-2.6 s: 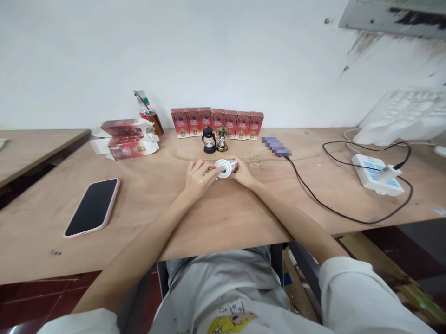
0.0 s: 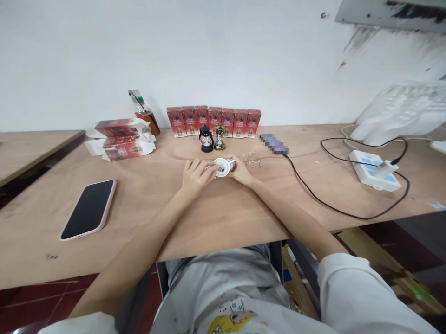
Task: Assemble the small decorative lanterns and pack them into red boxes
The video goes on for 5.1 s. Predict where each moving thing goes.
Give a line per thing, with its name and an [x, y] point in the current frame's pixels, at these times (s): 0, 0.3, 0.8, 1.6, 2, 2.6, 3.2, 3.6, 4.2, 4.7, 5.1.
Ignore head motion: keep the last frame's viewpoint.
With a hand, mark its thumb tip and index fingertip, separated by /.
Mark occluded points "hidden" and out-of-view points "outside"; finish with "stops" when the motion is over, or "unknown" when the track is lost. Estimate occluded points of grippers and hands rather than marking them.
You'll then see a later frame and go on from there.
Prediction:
white miniature lantern: [224, 167] [224, 167] [225, 168] [224, 168] [224, 168] [225, 168] [226, 164] [227, 163] [225, 164] [231, 159] [229, 163]
left hand: [215, 169]/[217, 168] [216, 170]/[219, 169] [217, 170]/[220, 169] [216, 171]/[220, 169] [217, 170]/[217, 169] [217, 170]/[218, 169] [216, 174]/[224, 167] [217, 173]/[224, 166] [219, 172]/[221, 166] [204, 167]/[205, 166] [203, 177]/[205, 171]
right hand: [221, 176]/[224, 161] [220, 178]/[223, 161] [220, 177]/[223, 161] [220, 178]/[223, 162] [220, 178]/[223, 162] [220, 178]/[223, 162] [221, 174]/[226, 159] [221, 175]/[226, 158] [219, 176]/[226, 158] [223, 166]/[233, 155] [222, 169]/[228, 154]

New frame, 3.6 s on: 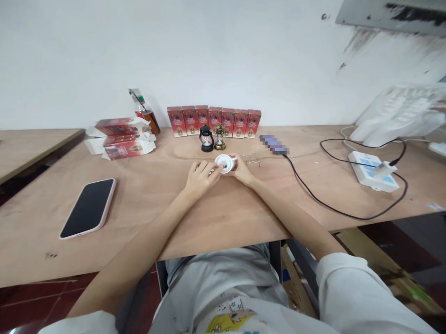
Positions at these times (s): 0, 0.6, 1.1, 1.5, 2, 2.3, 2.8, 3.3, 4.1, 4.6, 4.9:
small white battery cover: hidden hidden [201, 170] [202, 174] [201, 172] [196, 166] [219, 170] stops
left hand: [217, 173]/[224, 166] [219, 171]/[221, 166] [204, 167]/[205, 166] [203, 177]/[205, 171] [204, 174]/[203, 172] [210, 164]/[211, 163] [219, 168]/[219, 167] [221, 170]/[222, 169] stops

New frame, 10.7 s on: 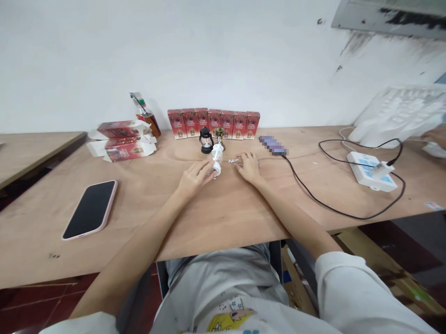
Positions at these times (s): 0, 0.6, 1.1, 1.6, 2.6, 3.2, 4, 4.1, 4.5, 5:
white miniature lantern: [217, 159] [216, 159] [216, 161] [212, 161] [206, 162] [205, 171] [209, 173] stops
right hand: [235, 163]/[235, 157] [232, 165]/[230, 165] [233, 165]/[230, 166] [233, 165]/[231, 167] [218, 167]/[217, 167] [214, 172]/[213, 170] [213, 174]/[211, 174] [213, 174]/[211, 174] [213, 177]/[210, 177] [212, 178]/[218, 170]

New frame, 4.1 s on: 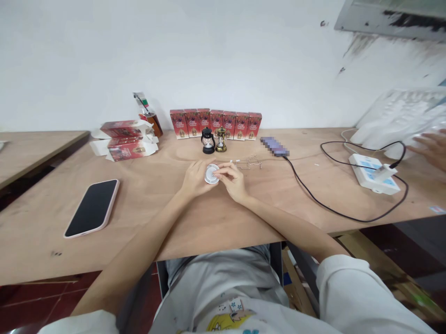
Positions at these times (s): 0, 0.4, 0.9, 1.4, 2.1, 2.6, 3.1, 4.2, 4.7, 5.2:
white miniature lantern: [210, 173] [210, 173] [211, 174] [212, 175] [201, 165] [203, 165] [203, 160] [210, 166] stops
small white battery cover: [212, 174] [211, 174] [212, 174] [213, 176] [195, 163] hidden hidden hidden hidden hidden
thin wire lantern handle: hidden hidden hidden hidden hidden hidden [248, 154] [232, 162] stops
left hand: [218, 178]/[216, 161] [217, 176]/[215, 161] [217, 177]/[217, 162] [218, 177]/[219, 165] [206, 163]/[195, 153] [191, 158]/[194, 161] [192, 164]/[195, 159] [201, 164]/[203, 163] stops
right hand: [215, 175]/[213, 175] [215, 177]/[212, 177] [213, 178]/[220, 171] [213, 179]/[220, 170] [238, 167]/[236, 162] [239, 163]/[236, 157] [248, 156]/[247, 144] [233, 157]/[234, 156] stops

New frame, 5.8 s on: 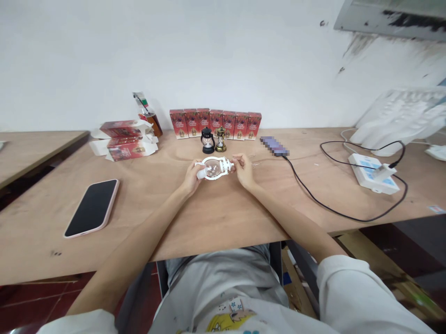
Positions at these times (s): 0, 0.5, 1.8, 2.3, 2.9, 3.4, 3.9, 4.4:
white miniature lantern: [214, 168] [216, 168] [226, 168] [226, 156] [230, 158] stops
open red cardboard box: [128, 150] [128, 150] [128, 150] [128, 150] [128, 150] [129, 148] [167, 157] [182, 171]
left hand: [205, 166]/[203, 165] [207, 167]/[203, 166] [233, 180]/[225, 167] [230, 165]/[225, 154] [218, 165]/[218, 150] [143, 151]/[145, 147] [180, 167]/[186, 168] [205, 183]/[208, 186]
right hand: [233, 158]/[232, 158] [232, 161]/[231, 161] [232, 167]/[230, 166] [234, 169]/[225, 163] [231, 171]/[225, 166] [220, 185]/[211, 184] [211, 186]/[205, 175] [211, 176]/[202, 174]

